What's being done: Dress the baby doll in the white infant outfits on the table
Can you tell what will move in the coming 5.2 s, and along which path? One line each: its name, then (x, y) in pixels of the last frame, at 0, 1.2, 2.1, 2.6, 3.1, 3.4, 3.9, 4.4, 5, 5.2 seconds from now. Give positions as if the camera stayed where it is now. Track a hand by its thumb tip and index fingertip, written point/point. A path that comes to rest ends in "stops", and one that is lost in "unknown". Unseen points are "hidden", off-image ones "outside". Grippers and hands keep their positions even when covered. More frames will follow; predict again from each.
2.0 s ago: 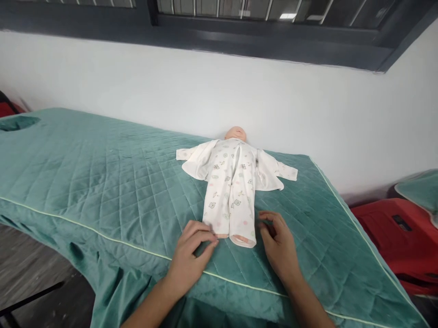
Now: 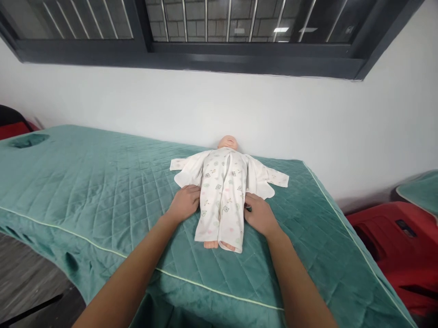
white printed baby pants: (222, 199) (222, 210) stops
white printed baby shirt: (227, 167) (223, 169) (222, 173) (225, 173) (228, 177) stops
left hand: (198, 195)/(204, 201) (179, 171)/(177, 174) (221, 192)/(228, 189) (220, 191)/(228, 183) (216, 156)/(220, 154) (226, 148)/(227, 149) (225, 146)/(225, 149) (228, 145)/(229, 148) (226, 149)/(227, 150) (226, 148)/(227, 150)
right hand: (244, 206)/(240, 208) (233, 183)/(234, 183) (224, 155)/(225, 152) (235, 146)/(233, 143) (232, 150)/(236, 153) (235, 150)/(235, 152) (233, 143)/(231, 146) (233, 145)/(230, 146) (230, 147)/(228, 147) (229, 148)/(227, 147)

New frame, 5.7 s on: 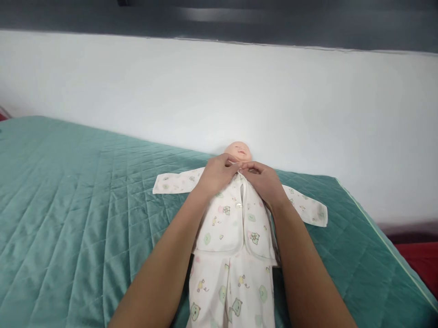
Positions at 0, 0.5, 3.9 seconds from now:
left hand: (241, 165)/(240, 164) (234, 170)/(240, 164) (238, 181)/(236, 183)
right hand: (241, 169)/(240, 170) (241, 171)/(241, 170) (295, 170)/(288, 167)

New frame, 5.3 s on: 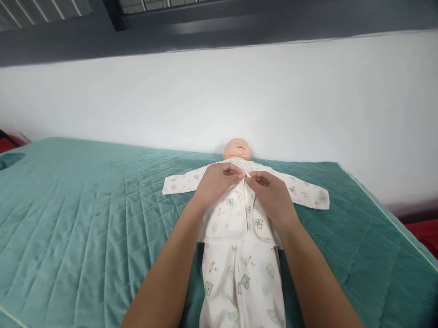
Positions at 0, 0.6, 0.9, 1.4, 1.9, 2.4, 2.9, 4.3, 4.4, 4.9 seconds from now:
left hand: (243, 175)/(244, 176) (241, 176)/(240, 172) (240, 175)/(239, 172) (242, 177)/(242, 170) (237, 175)/(239, 171) (238, 176)/(240, 177) (241, 198)/(241, 199) stops
right hand: (247, 177)/(247, 179) (242, 181)/(242, 177) (238, 183)/(242, 177) (239, 185)/(241, 174) (240, 184)/(241, 175) (252, 200)/(258, 203) (248, 198)/(262, 212) (245, 193)/(247, 209) (244, 195)/(246, 210) (245, 193)/(246, 203)

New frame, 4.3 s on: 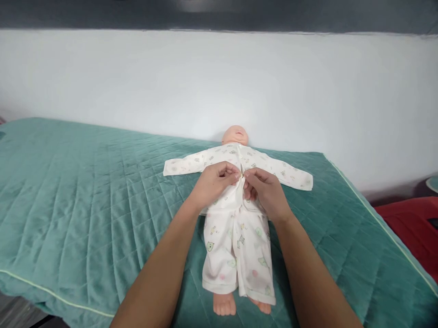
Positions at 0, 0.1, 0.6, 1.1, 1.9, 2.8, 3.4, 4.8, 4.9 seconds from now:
right hand: (244, 170)/(245, 184) (244, 171)/(245, 185) (245, 169)/(245, 179) (244, 169)/(246, 177) (244, 170)/(245, 179) (246, 170)/(246, 177) (244, 170)/(245, 179) (239, 181)/(239, 186) (239, 180)/(239, 187)

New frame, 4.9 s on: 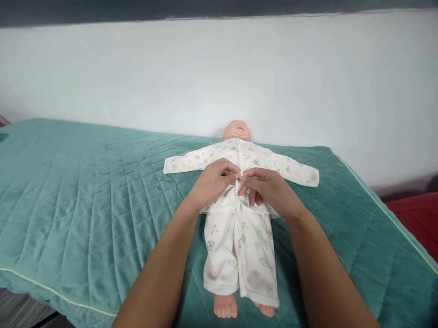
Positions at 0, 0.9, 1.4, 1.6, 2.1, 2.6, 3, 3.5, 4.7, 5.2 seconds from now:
white printed baby pants: (240, 252) (240, 252) (240, 252) (240, 252) (240, 252) (240, 252) (240, 252) (239, 241) (240, 247) (239, 256)
left hand: (241, 173)/(241, 176) (235, 172)/(246, 172) (222, 163)/(232, 159) (204, 167)/(209, 156) (168, 173)/(168, 159) (160, 169)/(160, 157) (165, 179)/(162, 162) (212, 284)/(213, 267) (239, 288)/(247, 283) (241, 307)/(249, 304)
right hand: (240, 176)/(241, 184) (255, 164)/(257, 166) (246, 168)/(245, 153) (253, 166)/(251, 151) (297, 185)/(304, 173) (300, 185)/(307, 176) (293, 205)/(304, 186) (241, 303)/(226, 283) (268, 298)/(267, 284) (285, 323)/(282, 319)

